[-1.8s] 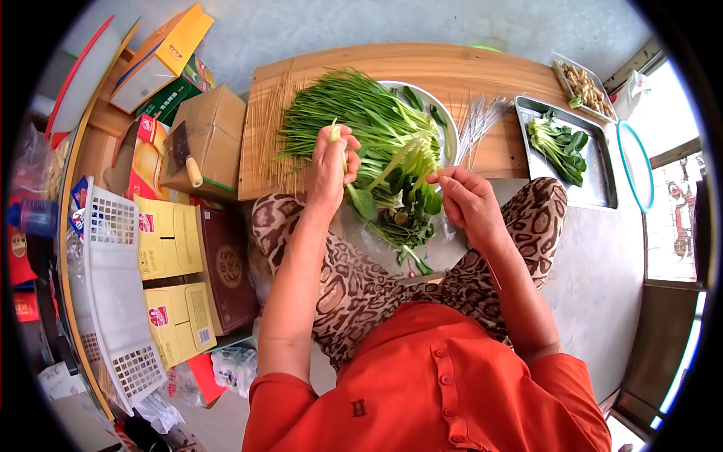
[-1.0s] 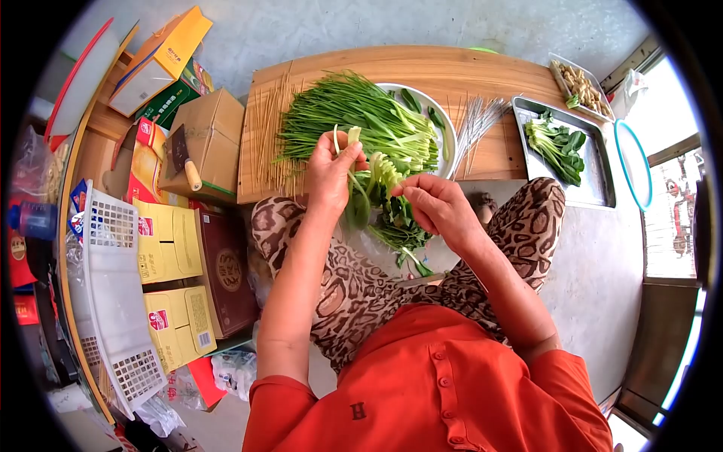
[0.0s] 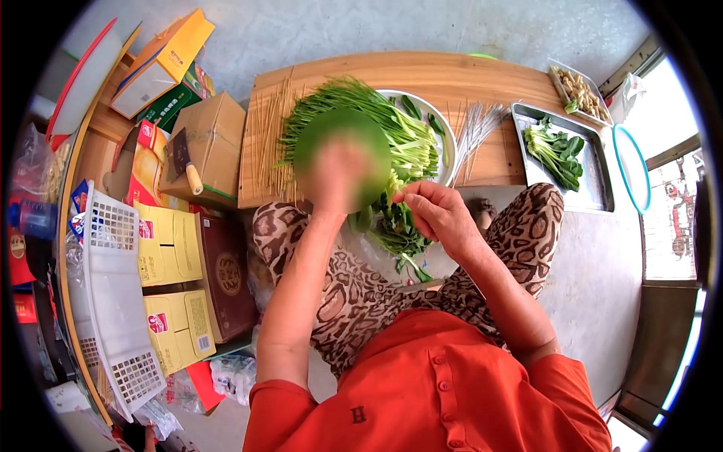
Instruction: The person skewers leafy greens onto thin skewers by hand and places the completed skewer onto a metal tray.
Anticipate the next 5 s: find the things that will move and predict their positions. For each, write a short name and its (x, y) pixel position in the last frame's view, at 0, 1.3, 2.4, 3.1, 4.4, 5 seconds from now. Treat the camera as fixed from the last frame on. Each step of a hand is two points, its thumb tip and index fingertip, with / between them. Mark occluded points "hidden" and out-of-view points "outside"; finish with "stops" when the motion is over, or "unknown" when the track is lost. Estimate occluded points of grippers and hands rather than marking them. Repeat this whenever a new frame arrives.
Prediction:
thin metal skewer with leafy greens: (393, 188) (415, 183) hidden (408, 178) (418, 209) (421, 203)
left hand: (361, 151)/(352, 148) (334, 143)/(336, 139) (342, 140)/(356, 139) (389, 156)/(402, 149) (418, 200)/(423, 195) (413, 184)/(425, 179)
right hand: (409, 195)/(396, 201) (441, 194)/(427, 198) unknown

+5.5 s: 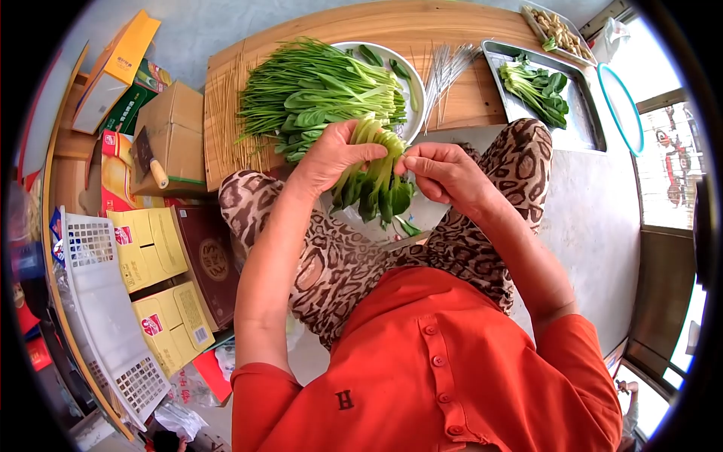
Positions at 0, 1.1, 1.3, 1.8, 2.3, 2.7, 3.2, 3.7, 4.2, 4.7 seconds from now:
thin metal skewer with leafy greens: (381, 160) (403, 156) (404, 154) (411, 152) (461, 147) (461, 159) (438, 167) (373, 142) (350, 134) (349, 135)
small handful of bok choy leaves: hidden hidden hidden hidden hidden hidden (270, 83) (310, 140) stops
left hand: (385, 148)/(383, 139) (414, 148)/(418, 141) (416, 148)/(420, 143) (419, 140)/(427, 133) (361, 101)/(365, 95) (360, 104)/(360, 98) (247, 41)/(249, 38) (301, 86)/(303, 84) (288, 85)/(297, 82) (288, 89)/(299, 85)
right hand: (409, 157)/(402, 174) (432, 150)/(422, 166) (432, 148)/(422, 164) (438, 149)/(429, 164) (481, 164)/(472, 176) (485, 171)/(473, 182) (470, 176)/(458, 190) (410, 153)/(395, 170) (383, 145)/(371, 164) (383, 146)/(369, 164)

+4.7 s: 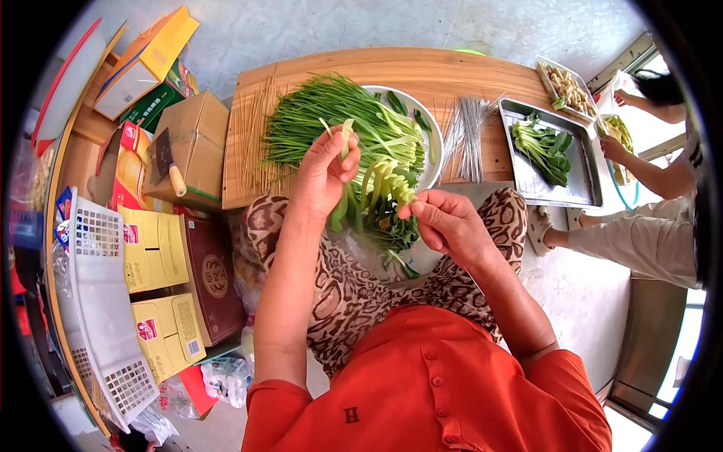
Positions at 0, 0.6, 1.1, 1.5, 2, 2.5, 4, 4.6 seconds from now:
thin metal skewer with leafy greens: (390, 189) (395, 179) (388, 189) (389, 189) (391, 185) (394, 182) (449, 210) (423, 197)
left hand: (338, 134)/(347, 132) (356, 144)/(371, 143) (350, 139)/(362, 136) (351, 139)/(362, 137) (352, 140)/(363, 137) (377, 156)/(388, 148) (385, 147)/(383, 146) (383, 143)/(388, 138)

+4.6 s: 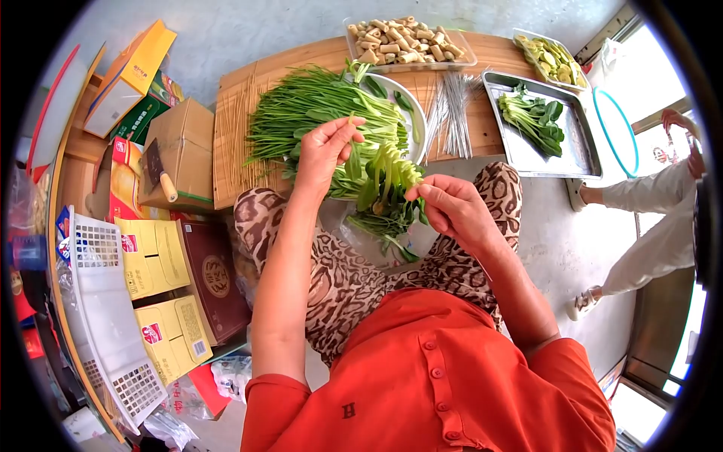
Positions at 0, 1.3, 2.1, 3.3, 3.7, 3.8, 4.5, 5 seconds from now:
thin metal skewer with leafy greens: (395, 174) (386, 174) (442, 176) hidden (409, 179) (409, 180) (407, 176) (426, 177)
left hand: (353, 125)/(360, 120) (360, 133)/(370, 129) (386, 159)/(377, 154) (378, 145)/(381, 140) (378, 144)/(381, 139) (378, 144)/(381, 139) (379, 145)/(379, 137) (372, 134)/(377, 127)
right hand: (425, 186)/(412, 200) (416, 185)/(404, 198) (471, 188)/(458, 198) unknown

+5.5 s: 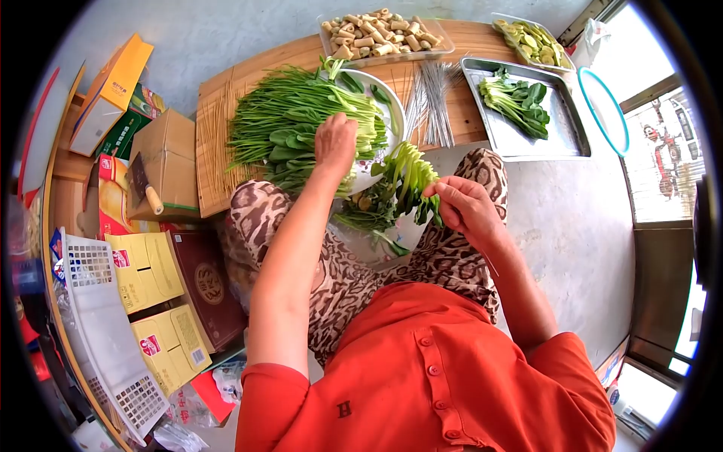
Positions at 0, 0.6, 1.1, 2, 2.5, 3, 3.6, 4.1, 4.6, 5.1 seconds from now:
thin metal skewer with leafy greens: (412, 173) (394, 166) (390, 163) (384, 157) hidden hidden (377, 167) (375, 169) stops
bok choy leaf: hidden (326, 115) (337, 141) (355, 144) hidden hidden hidden hidden hidden hidden
left hand: (354, 132)/(353, 125) (327, 109)/(321, 102) (338, 121)/(337, 116) (351, 128)/(354, 117) (342, 149)/(340, 148) (337, 151)/(336, 149) (318, 125)/(322, 118) (324, 128)/(322, 119) stops
right hand: (440, 184)/(428, 196) (423, 181)/(410, 194) unknown

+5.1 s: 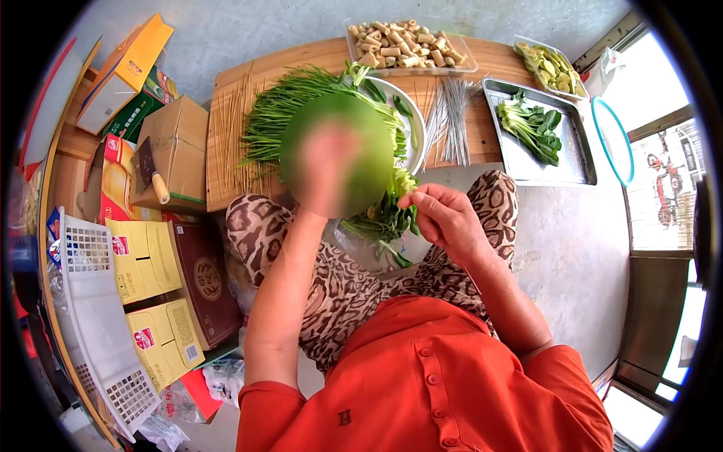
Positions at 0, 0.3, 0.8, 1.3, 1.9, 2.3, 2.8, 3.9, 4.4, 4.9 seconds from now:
thin metal skewer with leafy greens: (400, 188) (404, 187) (402, 190) (386, 185) (381, 186) (379, 188) (378, 192) (381, 190) stops
left hand: (356, 140)/(349, 132) (367, 145)/(360, 136) (370, 159)/(374, 146) (380, 166)/(383, 158) (385, 177)/(383, 150) (385, 173)/(381, 150) (390, 178)/(385, 152) (384, 173)/(379, 150) (375, 168)/(378, 157) (374, 162)/(385, 145)
right hand: (417, 195)/(403, 207) (421, 190)/(406, 202) (437, 196)/(422, 211) (436, 201)/(427, 210) (429, 197)/(419, 210) (414, 191)/(419, 181) (403, 185)/(412, 173) (424, 195)/(419, 194) (424, 197)/(418, 201) (427, 201)/(421, 209)

